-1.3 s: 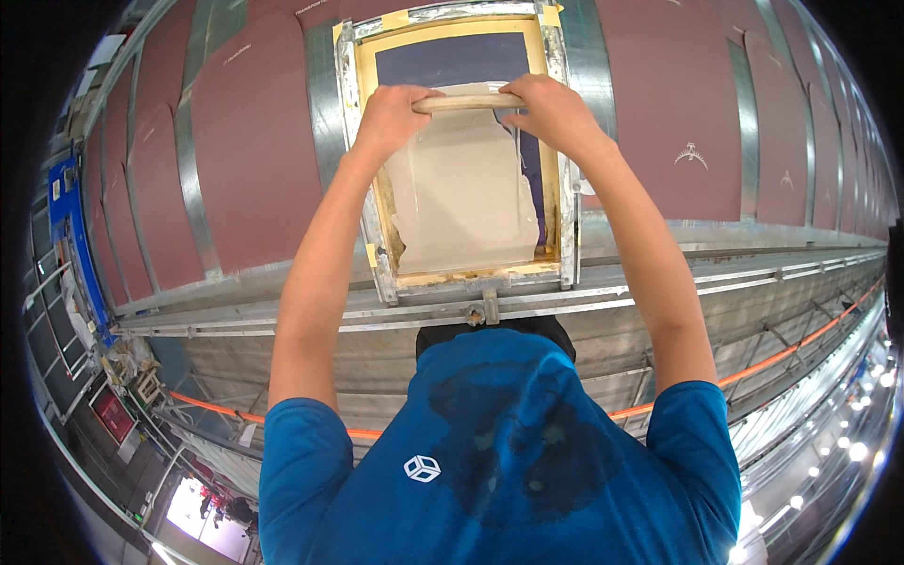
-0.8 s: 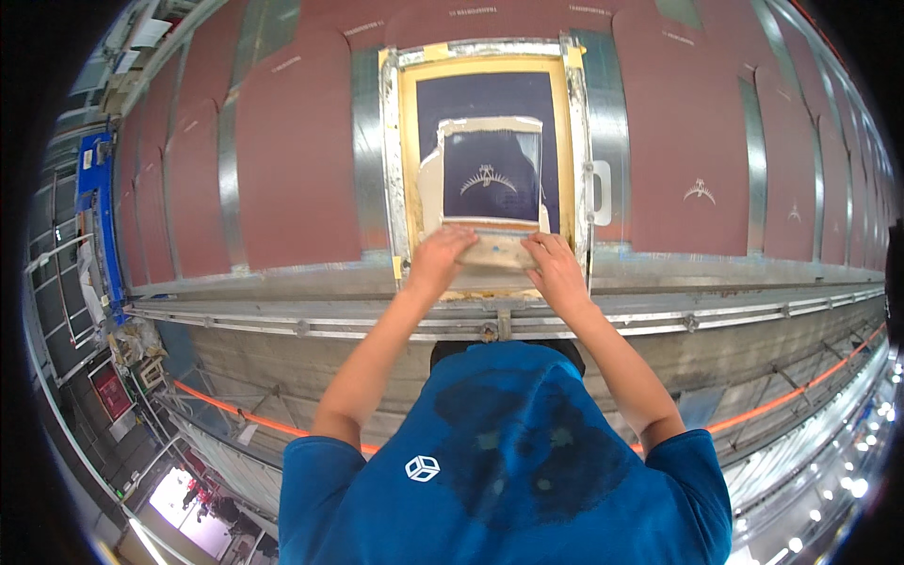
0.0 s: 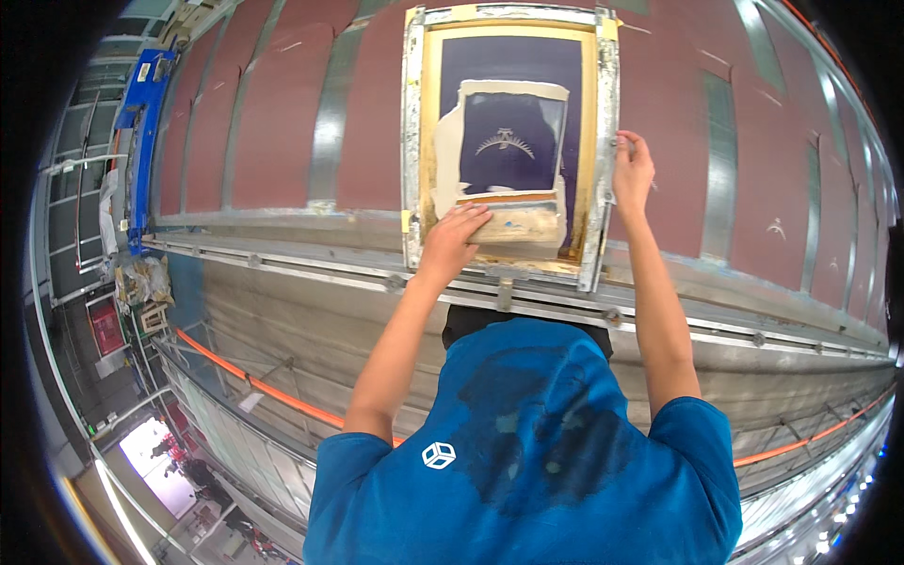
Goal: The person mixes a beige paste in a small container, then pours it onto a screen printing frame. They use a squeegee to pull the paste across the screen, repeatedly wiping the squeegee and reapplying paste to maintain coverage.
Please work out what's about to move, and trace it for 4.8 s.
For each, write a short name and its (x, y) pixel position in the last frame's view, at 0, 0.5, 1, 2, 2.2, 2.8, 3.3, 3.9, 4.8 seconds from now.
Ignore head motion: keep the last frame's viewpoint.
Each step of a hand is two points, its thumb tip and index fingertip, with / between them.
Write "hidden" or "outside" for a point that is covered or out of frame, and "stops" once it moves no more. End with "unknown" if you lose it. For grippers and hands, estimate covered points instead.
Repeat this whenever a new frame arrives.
wooden squeegee: (511, 222) (432, 225) (430, 220) (430, 213) (435, 212) (322, 213) (297, 219) (299, 172) (295, 211)
screen printing frame: (508, 141) (425, 144) (430, 147) (433, 147) (440, 149) (317, 151) (295, 159) stops
left hand: (474, 246)/(490, 212) (400, 247)/(411, 217) (397, 233)/(414, 207) (397, 224)/(413, 199) (402, 225)/(416, 198) (303, 234)/(305, 207) (281, 239)/(284, 215) (280, 185)/(288, 166) (275, 220)/(283, 201)
right hand: (624, 137)/(622, 136) (542, 137)/(543, 135) (539, 143)/(546, 142) (514, 170)/(532, 155) (544, 137)/(552, 134) (393, 126)/(399, 125) (358, 137)/(365, 136) (335, 144)/(347, 128) (352, 157)/(368, 142)

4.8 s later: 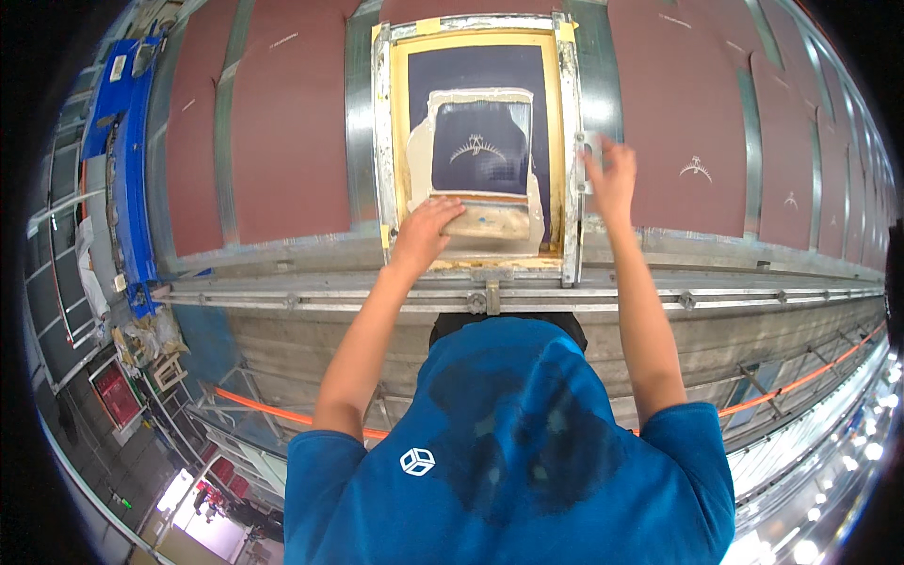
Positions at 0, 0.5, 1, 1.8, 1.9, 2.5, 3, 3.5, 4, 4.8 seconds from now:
wooden squeegee: (483, 219) (460, 226) (316, 239) (307, 192) (299, 167) (308, 234) (310, 235) (233, 250) (230, 255) (212, 178)
screen printing frame: (477, 147) (451, 145) (303, 169) (302, 172) (302, 172) (302, 172) (302, 173) (216, 196) (223, 197) (219, 207)
left hand: (443, 233)/(462, 207) (424, 246)/(435, 216) (299, 264)/(299, 237) (287, 212)/(293, 188) (284, 184)/(292, 159) (289, 245)/(297, 226) (291, 252)/(294, 226) (222, 271)/(218, 249) (216, 271)/(216, 252) (202, 192)/(208, 177)
right hand: (582, 154)/(598, 139) (570, 112)/(571, 110) (384, 134)/(389, 133) (349, 146)/(362, 128) (315, 156)/(321, 136) (335, 247)/(325, 225) (388, 128)/(394, 122) (256, 171)/(260, 166) (255, 177)/(260, 173) (216, 183)/(221, 167)

